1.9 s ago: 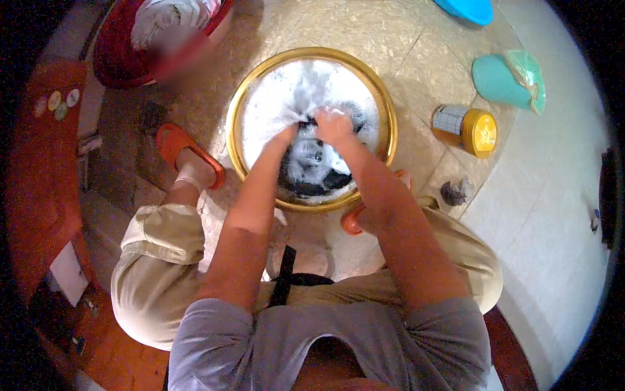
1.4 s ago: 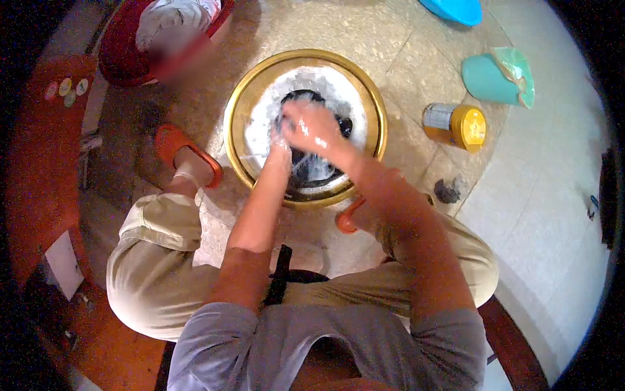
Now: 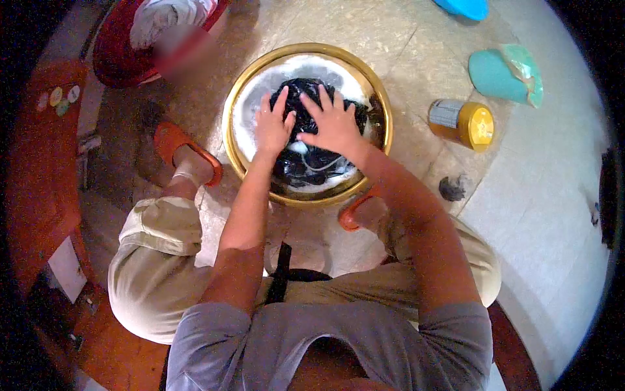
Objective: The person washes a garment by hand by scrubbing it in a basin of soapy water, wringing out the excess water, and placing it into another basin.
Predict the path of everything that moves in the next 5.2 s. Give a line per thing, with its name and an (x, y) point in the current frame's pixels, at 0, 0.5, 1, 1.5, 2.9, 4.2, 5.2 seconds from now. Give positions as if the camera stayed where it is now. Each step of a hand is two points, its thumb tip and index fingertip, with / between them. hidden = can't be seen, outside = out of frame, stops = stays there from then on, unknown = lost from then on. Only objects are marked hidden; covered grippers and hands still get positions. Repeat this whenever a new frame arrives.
black garment: (312, 132) (316, 132) (314, 135) (312, 147) (254, 242) (347, 163) (340, 243)
left hand: (291, 114)/(285, 90) (283, 93)/(294, 86) (296, 120)/(288, 88) (288, 128)/(288, 112) unknown
right hand: (308, 130)/(310, 94) (292, 141)/(289, 129) (327, 110)/(319, 96) (317, 127)/(314, 123) (296, 142)/(302, 104) (441, 113)/(403, 90) (413, 231)/(337, 182)

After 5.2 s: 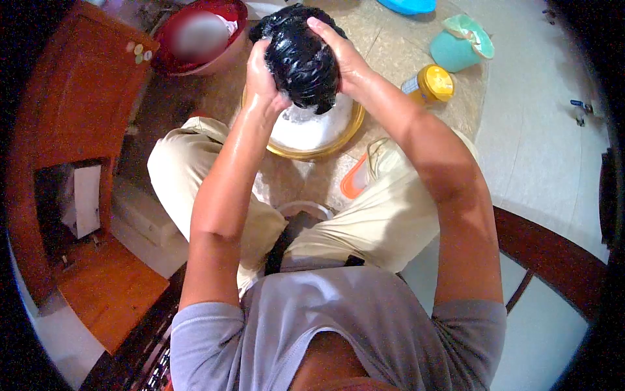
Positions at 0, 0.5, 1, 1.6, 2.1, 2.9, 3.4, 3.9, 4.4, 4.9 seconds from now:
black garment: (300, 57) (298, 60) (302, 57) (288, 44) (278, 64) (305, 52) (284, 60) (287, 59) (296, 67) (292, 77)
left hand: (268, 38)/(291, 33) (259, 40)/(289, 33) (263, 44)/(286, 43) (264, 58)/(290, 59) (270, 51)/(285, 32) (290, 78)/(325, 96) (264, 58)/(301, 46) (227, 55)/(264, 38) (268, 57)/(268, 50) (263, 62)/(281, 50)
right hand: (312, 21)/(294, 32) (313, 16)/(287, 30) (304, 24)/(302, 20) outside (295, 17)/(285, 17) (334, 1)/outside (300, 25)/(302, 16) (309, 22)/(309, 15) (306, 18)/(283, 30) (300, 28)/(282, 36)

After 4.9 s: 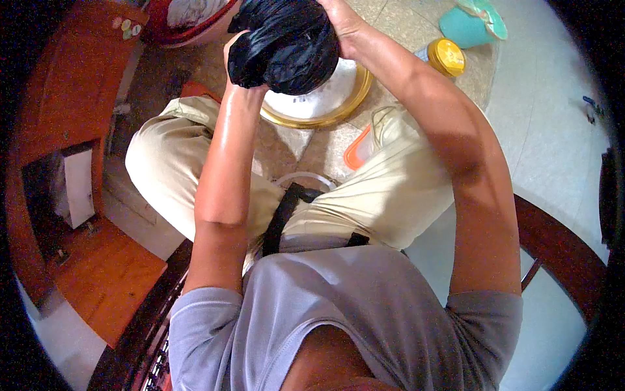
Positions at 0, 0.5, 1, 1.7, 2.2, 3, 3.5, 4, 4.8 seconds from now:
black garment: (287, 44) (287, 48) (304, 17) (283, 38) (286, 42) (268, 26) (270, 19) (273, 17) (256, 37)
left hand: (252, 28)/(273, 13) (253, 32)/(274, 22) (233, 14)/(252, 11) (242, 18)/(269, 11) (249, 24)/(280, 16) outside (298, 54)/(303, 54) (217, 30)/(233, 6) (237, 15)/outside
right hand: outside outside/(276, 10) outside outside/(268, 0) outside/(266, 7) outside outside outside outside

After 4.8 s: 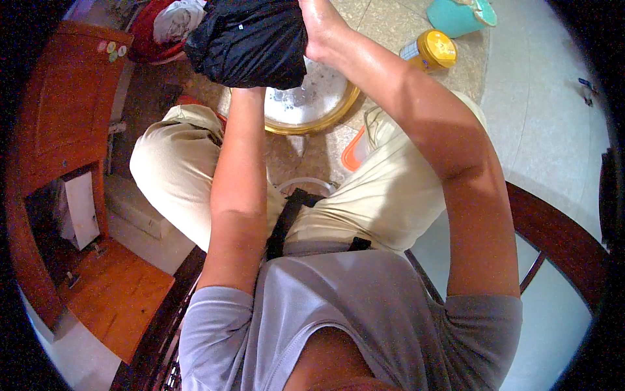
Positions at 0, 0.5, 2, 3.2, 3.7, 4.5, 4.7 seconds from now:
black garment: (250, 43) (247, 46) (278, 44) (281, 46) (283, 51) (252, 29) (213, 2)
left hand: (231, 23)/(258, 7) (258, 36)/(279, 28) (229, 16)/(258, 3) (238, 19)/(267, 8) (248, 25)/(279, 14) (220, 34)/(241, 22) (182, 13)/(202, 1)
right hand: outside outside outside outside (311, 1)/(280, 7) (286, 19)/(285, 12) (280, 32)/(274, 28)

